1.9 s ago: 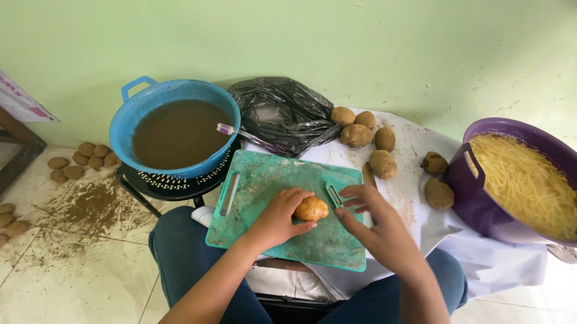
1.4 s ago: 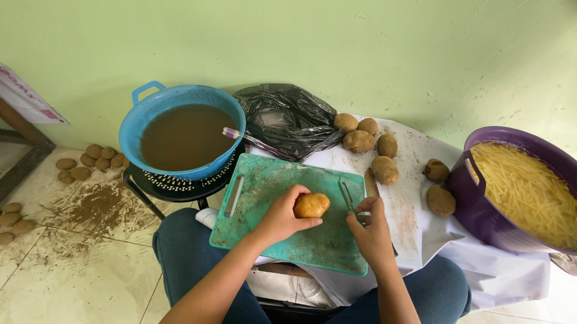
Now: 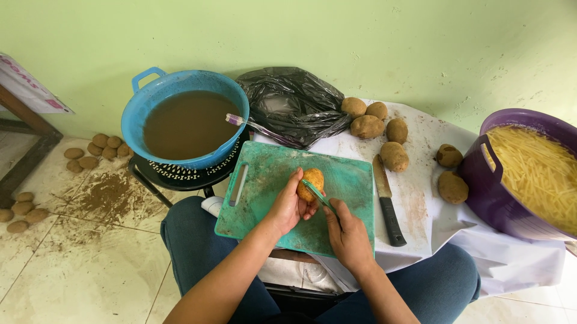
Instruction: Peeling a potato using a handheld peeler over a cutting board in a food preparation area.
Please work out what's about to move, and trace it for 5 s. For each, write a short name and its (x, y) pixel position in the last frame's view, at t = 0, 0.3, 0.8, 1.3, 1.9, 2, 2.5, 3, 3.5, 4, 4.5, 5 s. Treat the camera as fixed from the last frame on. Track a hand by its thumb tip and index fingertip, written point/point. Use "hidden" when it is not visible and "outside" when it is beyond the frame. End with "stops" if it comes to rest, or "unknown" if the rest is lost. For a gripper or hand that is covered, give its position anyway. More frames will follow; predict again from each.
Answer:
green handheld peeler: (325, 202) (325, 202) (331, 193) (324, 202) (330, 197) (326, 201) (328, 199) (332, 198) (333, 193) (329, 197) (334, 193) (354, 186)
left hand: (300, 168)/(319, 186) (302, 169)/(316, 182) (305, 172)/(315, 185) (297, 171)/(311, 178) (301, 175)/(313, 175) (298, 174)/(312, 175) (302, 176)/(313, 176) (302, 177)/(313, 174) (304, 179)/(316, 179) (302, 178)/(315, 178) (304, 179)/(318, 182) (301, 174)/(313, 171)
right hand: (326, 213)/(327, 206) (326, 212)/(327, 206) (329, 204)/(329, 198) (325, 211)/(326, 207) (332, 207)/(333, 202) (327, 210)/(328, 205) (326, 206)/(328, 201) (334, 207)/(333, 202) (331, 202)/(332, 199) (331, 206)/(332, 202) (335, 199)/(334, 196) (358, 191)/(350, 197)

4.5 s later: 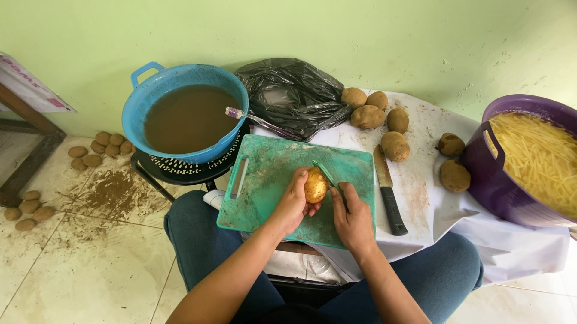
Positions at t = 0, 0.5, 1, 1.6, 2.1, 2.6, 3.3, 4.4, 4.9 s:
golden-brown potato: (316, 185) (312, 180) (312, 171) (311, 173) (315, 171) (321, 181) (314, 174) (312, 171) (321, 180)
green handheld peeler: (334, 184) (354, 177) (323, 189) (324, 190) (327, 186) (337, 178) (328, 185) (327, 186) (338, 181)
left hand: (303, 171)/(317, 173) (301, 165)/(313, 163) (302, 157)/(312, 163) (298, 160)/(311, 165) (301, 159)/(312, 165) (309, 165)/(318, 173) (301, 162)/(312, 168) (297, 161)/(306, 165) (310, 166)/(318, 167)
right hand: (334, 190)/(334, 187) (358, 182)/(350, 187) (324, 198)/(326, 196) (324, 197)/(328, 194) (326, 193)/(330, 189) (334, 187)/(337, 185) (330, 192)/(331, 192) (326, 194)/(330, 193) (340, 187)/(339, 189)

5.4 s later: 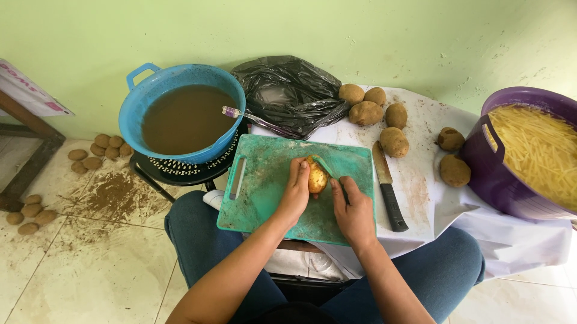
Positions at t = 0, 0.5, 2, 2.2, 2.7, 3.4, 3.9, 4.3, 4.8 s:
left hand: (302, 161)/(312, 164) (298, 160)/(308, 166) (295, 161)/(301, 159) (293, 160)/(300, 159) (296, 158)/(301, 157) (297, 156)/(306, 147) (295, 157)/(307, 150) (293, 158)/(307, 153) (301, 161)/(313, 159)

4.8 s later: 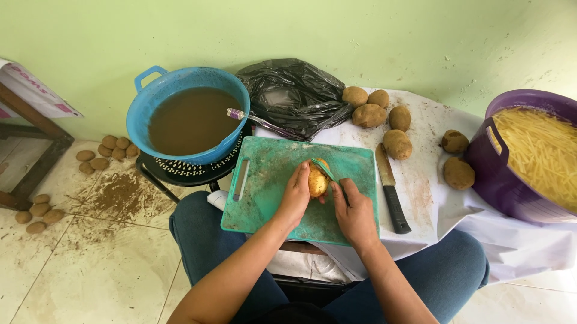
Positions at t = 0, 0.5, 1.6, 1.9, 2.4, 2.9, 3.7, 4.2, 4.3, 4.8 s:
golden-brown potato: (317, 178) (316, 174) (321, 184) (311, 171) (312, 170) (312, 171) (310, 161) (304, 162) (303, 163) (309, 166)
green handheld peeler: (334, 180) (342, 178) (348, 175) (340, 177) (327, 183) (329, 183) (351, 174) (349, 176) (348, 176) (326, 175)
left hand: (304, 163)/(316, 161) (302, 162)/(316, 161) (312, 168)/(324, 170) (303, 156)/(310, 157) (303, 155)/(316, 163) (301, 156)/(312, 163) (301, 147)/(307, 152) (295, 147)/(301, 154) (295, 147)/(302, 154) (306, 149)/(314, 158)
right hand: (331, 187)/(335, 187) (346, 184)/(341, 188) (354, 178)/(346, 186) (347, 181)/(340, 189) (326, 191)/(330, 190) (327, 190)/(331, 191) (340, 179)/(347, 184) (344, 192)/(339, 188) (346, 188)/(339, 185) (328, 183)/(327, 182)

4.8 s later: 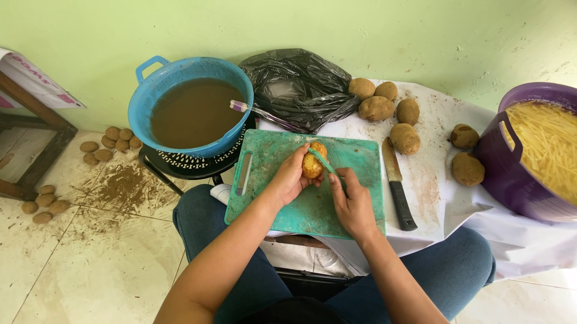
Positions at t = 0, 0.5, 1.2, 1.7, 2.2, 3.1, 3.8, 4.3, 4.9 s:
left hand: (310, 143)/(319, 152) (292, 140)/(309, 146) (301, 145)/(314, 149) (304, 146)/(318, 151) (301, 146)/(314, 150) (301, 145)/(315, 150) (307, 150)/(318, 156) stops

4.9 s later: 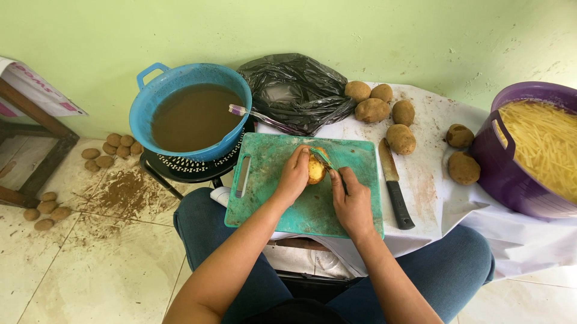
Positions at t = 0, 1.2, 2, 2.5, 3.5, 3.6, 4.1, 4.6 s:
golden-brown potato: (316, 166) (311, 163) (306, 159) (309, 161) (317, 175) (318, 172) (312, 168) (324, 179)
green handheld peeler: (331, 167) (341, 163) (345, 168) (325, 174) (336, 163) (338, 161) (329, 169) (336, 163)
left hand: (305, 150)/(317, 153) (299, 147)/(311, 150) (307, 148)/(306, 144) (303, 146)/(311, 154) (314, 155)/(318, 162) (316, 156)/(320, 163) (307, 152)/(314, 154) (317, 158)/(323, 165)
right hand: (332, 174)/(333, 178) (349, 169)/(340, 177) (324, 178)/(340, 184) (327, 181)/(329, 187) (338, 169)/(336, 183) (343, 167)/(340, 181) (332, 172)/(332, 187) (343, 166)/(341, 183)

